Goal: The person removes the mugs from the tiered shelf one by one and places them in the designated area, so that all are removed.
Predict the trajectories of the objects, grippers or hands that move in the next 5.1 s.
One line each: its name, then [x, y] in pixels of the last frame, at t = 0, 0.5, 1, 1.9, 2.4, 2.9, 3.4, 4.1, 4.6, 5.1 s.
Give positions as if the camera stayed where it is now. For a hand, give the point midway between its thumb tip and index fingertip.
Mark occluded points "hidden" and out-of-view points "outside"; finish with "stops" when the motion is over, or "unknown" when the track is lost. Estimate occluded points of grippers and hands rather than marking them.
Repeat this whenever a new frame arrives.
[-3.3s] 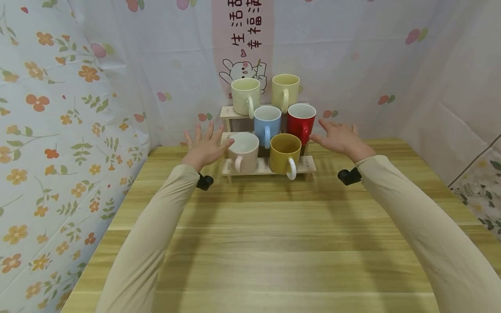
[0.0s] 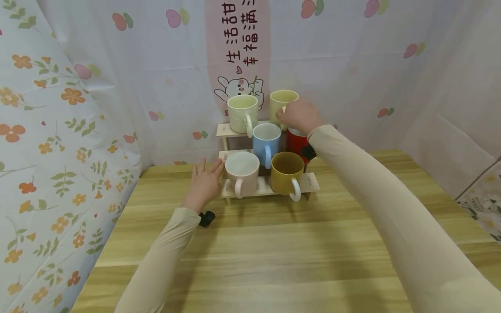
pale yellow mug: [283, 106] [282, 107] [280, 106] [290, 94] [309, 95] [324, 99] [328, 109] [329, 122] [325, 136] [323, 148]
right hand: [288, 118] [287, 115] [287, 114] [300, 99] [316, 102] [333, 105] [338, 115] [340, 128] [334, 144] [330, 154]

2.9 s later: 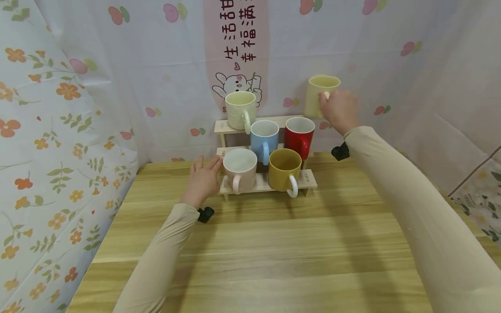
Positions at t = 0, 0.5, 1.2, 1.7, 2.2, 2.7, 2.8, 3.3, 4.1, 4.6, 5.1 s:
pale yellow mug: [322, 96] [326, 106] [328, 118] [323, 133] [321, 144] [317, 148] [317, 147] [316, 147] [314, 143] stops
right hand: [331, 102] [336, 112] [337, 125] [331, 141] [327, 151] [322, 156] [322, 157] [322, 161] [325, 151] [334, 133] [323, 119]

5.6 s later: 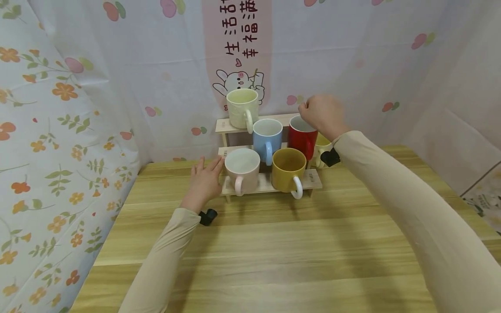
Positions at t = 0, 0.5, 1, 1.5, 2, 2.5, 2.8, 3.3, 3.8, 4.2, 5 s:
pale green mug: [243, 107] [243, 107] [243, 107] [243, 107] [241, 108] [242, 107] [241, 107] [238, 101] [247, 93] [259, 87] [295, 82]
right hand: [312, 112] [291, 112] [276, 113] [262, 115] [252, 119] [251, 119] [250, 118] [250, 113] [260, 106] [272, 101] [309, 97]

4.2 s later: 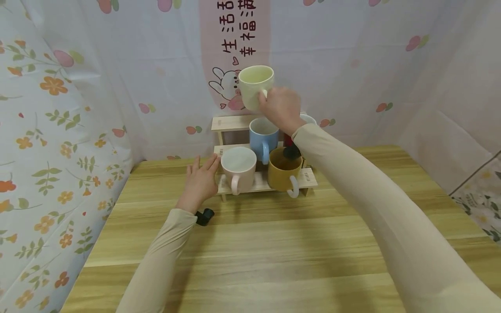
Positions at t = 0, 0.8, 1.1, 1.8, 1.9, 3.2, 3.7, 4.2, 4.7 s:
pale green mug: [257, 86] [294, 82] [306, 84] [336, 98] [339, 100] [351, 146] [347, 150] [346, 146] [346, 144]
right hand: [270, 100] [306, 97] [317, 99] [346, 112] [349, 114] [358, 157] [354, 161] [352, 161] [346, 163]

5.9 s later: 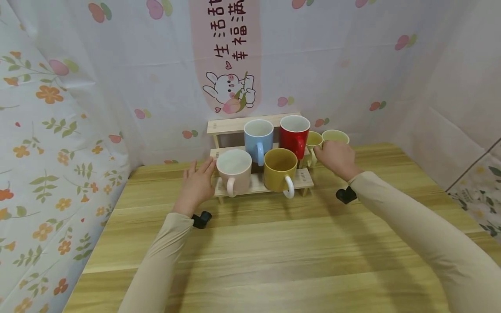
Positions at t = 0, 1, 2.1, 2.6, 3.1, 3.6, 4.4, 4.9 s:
red mug: [294, 135] [294, 134] [300, 135] [329, 133] [362, 140] [366, 154] [361, 151] [360, 147]
right hand: [326, 152] [303, 147] [315, 142] [345, 141] [376, 148] [378, 161] [372, 162] [368, 160]

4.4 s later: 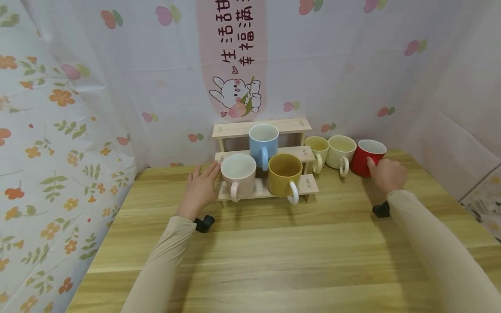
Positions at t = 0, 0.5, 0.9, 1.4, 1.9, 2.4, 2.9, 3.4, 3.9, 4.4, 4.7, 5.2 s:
light blue mug: [264, 143] [264, 143] [264, 143] [264, 143] [264, 143] [264, 143] [264, 143] [264, 143] [263, 143] [262, 143] [261, 141] [274, 127]
right hand: [379, 168] [375, 166] [375, 167] [366, 167] [348, 161] [323, 161] [301, 155] [278, 152] [266, 156] [268, 153] [269, 149] [284, 136]

